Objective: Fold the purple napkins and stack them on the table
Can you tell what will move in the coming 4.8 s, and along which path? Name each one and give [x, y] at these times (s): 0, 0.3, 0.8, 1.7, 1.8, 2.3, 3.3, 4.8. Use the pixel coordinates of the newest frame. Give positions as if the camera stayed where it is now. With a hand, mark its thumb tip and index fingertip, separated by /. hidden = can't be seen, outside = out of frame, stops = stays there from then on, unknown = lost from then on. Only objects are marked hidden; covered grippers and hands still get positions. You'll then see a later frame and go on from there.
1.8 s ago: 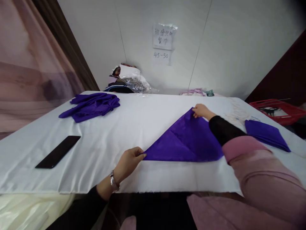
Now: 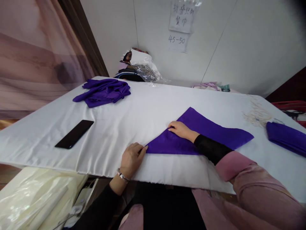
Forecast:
left hand: [147, 147]/[144, 153] [144, 149]/[145, 151] [144, 150]/[142, 156] [176, 150]/[175, 139] [179, 150]/[176, 137] [178, 150]/[174, 135] [176, 151]/[174, 136] [174, 150]/[173, 135]
right hand: [169, 129]/[168, 130] [168, 129]/[167, 130] [169, 128]/[167, 127] [170, 126]/[167, 124] [170, 125]/[167, 123] [176, 123]/[178, 116] [183, 114]/[186, 109] [210, 141]/[212, 132]

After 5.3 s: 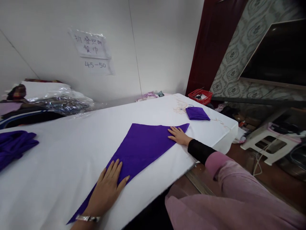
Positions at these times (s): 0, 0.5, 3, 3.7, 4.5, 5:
left hand: [128, 179]/[122, 163] [126, 180]/[123, 163] [127, 174]/[122, 160] [156, 176]/[150, 158] [154, 178]/[149, 159] [153, 178]/[150, 157]
right hand: [168, 137]/[168, 129] [175, 132]/[176, 126] unknown

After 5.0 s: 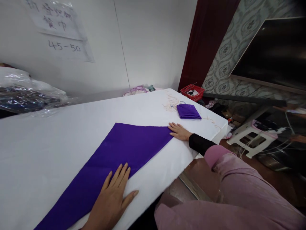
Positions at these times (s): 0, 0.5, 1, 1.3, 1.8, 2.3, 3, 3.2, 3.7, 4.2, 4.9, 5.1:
purple satin napkin: [120, 152] [120, 152] [120, 152] [120, 152] [120, 152] [120, 152] [119, 164] [117, 160] stops
left hand: [135, 193]/[132, 168] [135, 192]/[132, 168] [138, 190]/[133, 168] [130, 199]/[121, 176] outside/[85, 213] outside outside [64, 220]/[65, 202] [113, 184]/[106, 167] unknown
right hand: [169, 134]/[167, 126] [170, 128]/[169, 122] [140, 176]/[135, 157] [143, 173]/[137, 159] [146, 171]/[138, 160] [145, 172]/[138, 160] [104, 212]/[98, 184] [103, 212]/[98, 183] [125, 176]/[123, 156] [145, 136]/[147, 126] [130, 137]/[133, 127] [111, 144]/[114, 133]

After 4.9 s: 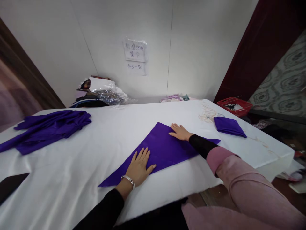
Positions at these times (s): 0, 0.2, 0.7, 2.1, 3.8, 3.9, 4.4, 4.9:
left hand: [155, 165]/[151, 151] [155, 165]/[150, 152] [155, 166]/[151, 152] [148, 165]/[150, 156] unknown
right hand: [169, 134]/[170, 127] [155, 135]/[156, 128] [156, 131]/[157, 124] [201, 138]/[203, 131] [150, 183]/[147, 159] [131, 192]/[132, 162] [131, 161]/[127, 155] [149, 149]/[147, 146]

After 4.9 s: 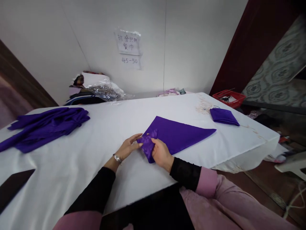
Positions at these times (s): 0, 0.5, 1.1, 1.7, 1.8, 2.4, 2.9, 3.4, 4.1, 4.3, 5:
purple satin napkin: [168, 136] [168, 137] [169, 136] [170, 134] [172, 133] [179, 132] [181, 127] stops
left hand: [143, 143]/[143, 135] [147, 140]/[144, 141] [149, 141]/[148, 140] [153, 136]/[151, 139] [156, 134]/[153, 137] [173, 124]/[172, 121] [198, 148]/[197, 138] [196, 149]/[196, 139] [191, 148]/[193, 140] [191, 148]/[193, 141] [190, 149]/[194, 143]
right hand: [151, 139]/[148, 136] [154, 137]/[153, 138] [158, 137]/[158, 140] [165, 133]/[165, 138] [169, 132]/[169, 136] [201, 125]/[201, 129] [209, 127]/[210, 129] [211, 129]/[211, 130] [214, 130]/[212, 129] [214, 130]/[212, 127] [210, 115]/[209, 111]

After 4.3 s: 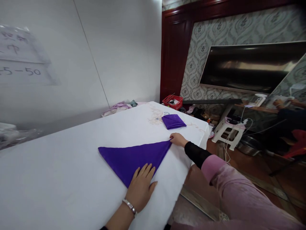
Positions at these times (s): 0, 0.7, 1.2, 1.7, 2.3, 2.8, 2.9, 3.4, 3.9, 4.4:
left hand: [155, 182]/[155, 168] [154, 184]/[157, 170] [154, 184]/[157, 170] [154, 184]/[156, 170] [155, 183]/[156, 170] [155, 183]/[156, 170] [155, 183]/[156, 170] [155, 181]/[156, 169] [146, 185]/[150, 173] [130, 196]/[144, 179]
right hand: [172, 141]/[170, 138] [164, 126]/[162, 121] [169, 126]/[166, 123] [175, 127]/[170, 123] [176, 128]/[178, 122] [170, 130]/[170, 125] [166, 135]/[165, 130] [160, 157]/[157, 147] [167, 145]/[165, 142] [168, 147]/[166, 144]

